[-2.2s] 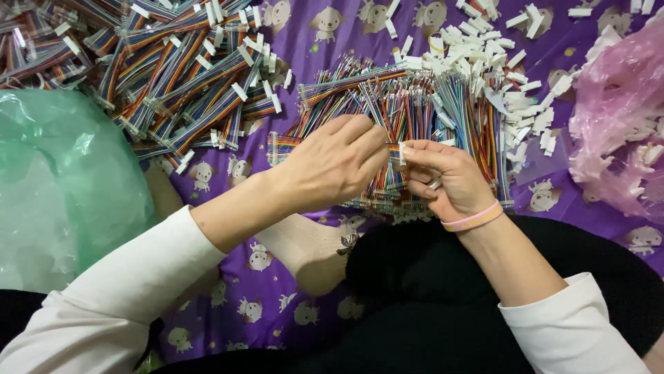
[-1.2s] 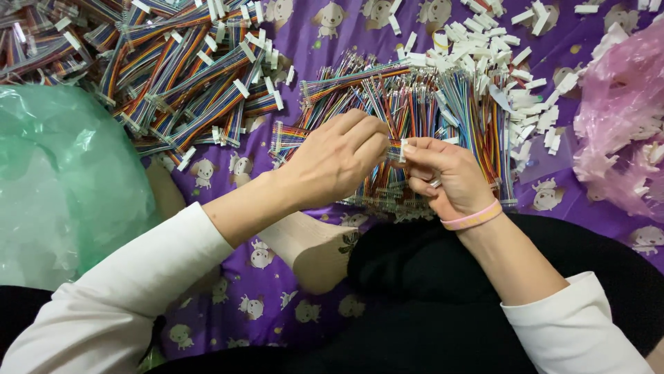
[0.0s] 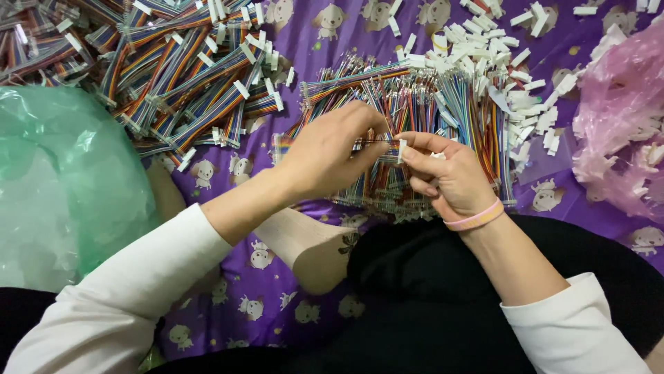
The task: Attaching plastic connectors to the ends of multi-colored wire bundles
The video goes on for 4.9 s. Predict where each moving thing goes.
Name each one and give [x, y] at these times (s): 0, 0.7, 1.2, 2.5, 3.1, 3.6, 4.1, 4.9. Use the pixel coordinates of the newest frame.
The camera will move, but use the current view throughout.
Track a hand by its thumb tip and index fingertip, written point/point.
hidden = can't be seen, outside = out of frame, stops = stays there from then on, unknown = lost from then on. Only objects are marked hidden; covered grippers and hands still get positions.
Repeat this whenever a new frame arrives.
rainbow wire bundle: [337, 151] [331, 167] [332, 163] outside stops
rainbow wire bundle: hidden hidden hidden [360, 101] [394, 99] [368, 105] [359, 131] [367, 189]
left hand: [379, 146]/[381, 132] [375, 153]/[369, 157] [376, 146]/[370, 157] [400, 139]/[400, 135] [403, 156]/[412, 165] [379, 94]/[390, 101] [352, 61]/[365, 55] [398, 163]/[399, 164]
right hand: [403, 151]/[398, 138] [394, 158]/[388, 144] [395, 155]/[391, 140] [389, 166]/[395, 189] [400, 160]/[392, 163] [386, 176]/[388, 179] [370, 194]/[383, 212] [404, 134]/[399, 150]

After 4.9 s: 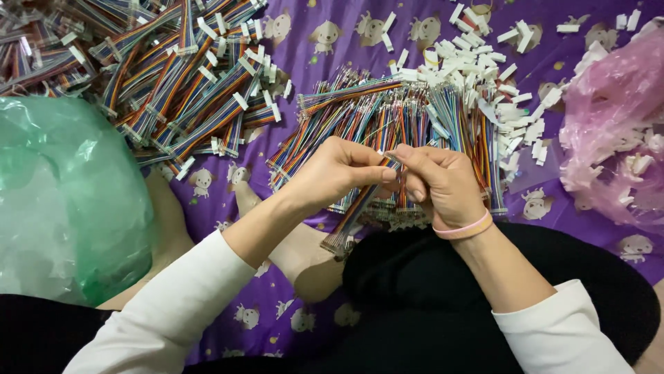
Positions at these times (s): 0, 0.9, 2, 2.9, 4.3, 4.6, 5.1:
rainbow wire bundle: [363, 199] [342, 201] [313, 205] [313, 205] [309, 205] stops
left hand: [392, 174]/[393, 175] [385, 191]/[387, 194] [364, 203]/[366, 204] [365, 204]/[367, 203] [362, 207]/[362, 207] [359, 202]/[358, 203] [359, 203]/[358, 205]
right hand: [399, 146]/[393, 161] [395, 173]/[385, 157] [389, 191]/[378, 182] [386, 188]/[376, 180] [382, 196]/[374, 184] [376, 190]/[371, 179] [374, 191]/[370, 181]

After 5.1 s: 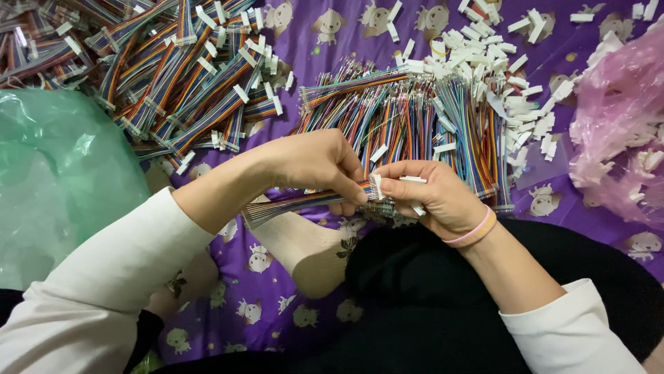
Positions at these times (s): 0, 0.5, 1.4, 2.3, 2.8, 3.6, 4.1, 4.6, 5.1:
rainbow wire bundle: [309, 202] [311, 198] [321, 175] [326, 181] [322, 183] [320, 187] [323, 183] [322, 180] [320, 160]
white plastic connector: [378, 187] [377, 185] [385, 170] [389, 171] [386, 173] [386, 174] [388, 172] [383, 182] [374, 147]
left hand: [362, 200]/[362, 202] [366, 192]/[367, 198] [371, 175]/[361, 186] [368, 164]/[376, 170] [371, 156]/[374, 169] [369, 161]/[365, 174] [362, 173]/[367, 185] [374, 175]/[363, 192] [352, 148]/[359, 161]
right hand: [378, 187]/[373, 177] [376, 182]/[376, 172] [384, 169]/[385, 163] [387, 168]/[388, 162] [386, 173]/[386, 164] [384, 175]/[385, 166] [387, 173]/[388, 164] [377, 180]/[382, 170] [390, 160]/[391, 160]

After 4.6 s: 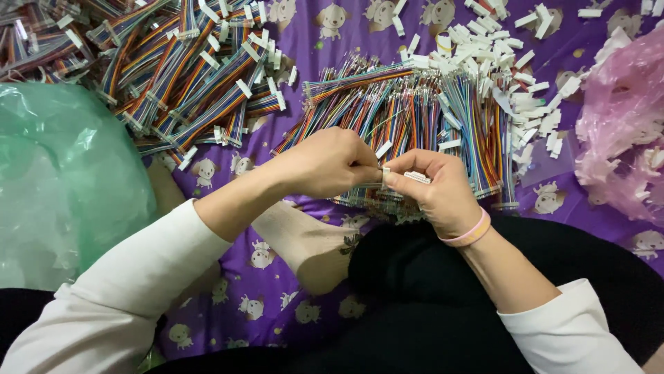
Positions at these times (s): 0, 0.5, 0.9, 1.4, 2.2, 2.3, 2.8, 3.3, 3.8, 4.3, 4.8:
rainbow wire bundle: [325, 175] [323, 155] outside stops
rainbow wire bundle: hidden hidden [396, 145] [394, 114] [405, 114] [391, 109] [379, 156] [417, 104] [391, 105] [370, 194] [373, 195]
white plastic connector: [386, 177] [378, 142] hidden hidden hidden hidden hidden hidden hidden hidden hidden
left hand: [377, 170]/[366, 187] [355, 143]/[362, 156] [376, 173]/[374, 176] [398, 148]/[393, 166] [411, 155]/[418, 160] [397, 152]/[398, 163] [380, 96]/[393, 107] [421, 163]/[435, 157] [409, 128]/[416, 134] [416, 165]/[409, 179] [413, 168]/[413, 171]
right hand: [381, 175]/[385, 165] [394, 155]/[394, 155] [398, 177]/[406, 185] [395, 185]/[394, 202] [395, 174]/[403, 192] [392, 178]/[401, 193] [387, 220]/[395, 234] [408, 177]/[402, 177] [396, 179]/[396, 182] [415, 139]/[402, 146] [421, 135]/[403, 142]

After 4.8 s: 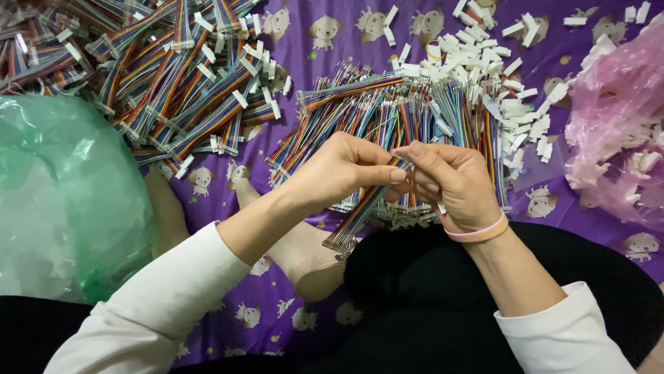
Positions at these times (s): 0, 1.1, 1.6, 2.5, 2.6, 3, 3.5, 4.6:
rainbow wire bundle: [367, 202] [345, 192] [340, 197] [321, 201] [321, 201] [319, 200] [315, 200] [314, 202]
white plastic connector: hidden [400, 165] [399, 171] [389, 184] [389, 184] [389, 185] [385, 187] [381, 193]
left hand: [405, 175]/[405, 178] [389, 179]/[392, 183] [381, 188]/[384, 190] [373, 201]/[375, 203] [373, 199]/[375, 201] [374, 197]/[371, 201] [371, 202]/[368, 203] [367, 207]/[365, 208]
right hand: [413, 144]/[396, 150] [403, 172]/[395, 144] [397, 177]/[392, 155] [396, 190]/[386, 179] [397, 190]/[386, 179] [399, 189]/[389, 180] [395, 191]/[385, 183] [382, 195]/[377, 189]

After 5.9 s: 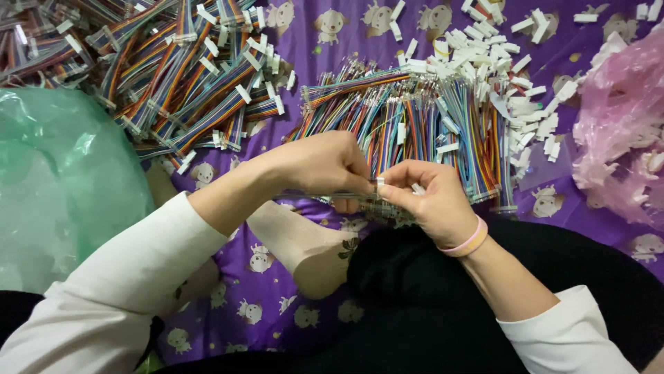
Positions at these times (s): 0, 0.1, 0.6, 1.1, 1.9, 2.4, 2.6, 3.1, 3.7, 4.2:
rainbow wire bundle: [322, 191] [323, 184] [328, 169] [190, 62] stops
rainbow wire bundle: hidden hidden hidden [382, 156] [429, 108] [380, 114] [381, 112] [375, 113] [369, 204] [369, 208]
white plastic connector: [380, 186] [383, 181] [386, 172] [191, 7] stops
left hand: [367, 190]/[370, 201] [372, 187]/[372, 198] [375, 177]/[365, 191] [380, 204]/[345, 191] [369, 124]/[394, 157] [395, 159]/[400, 164] [401, 166]/[403, 166] [395, 143]/[400, 152] [402, 178]/[399, 185] [396, 184]/[395, 185]
right hand: [377, 189]/[379, 181] [380, 184]/[382, 177] [384, 173]/[385, 167] [388, 183]/[389, 197] [400, 193]/[385, 192] [386, 185]/[388, 188] [389, 178]/[392, 187] [386, 186]/[388, 191] [412, 139]/[415, 173] [411, 145]/[413, 178]

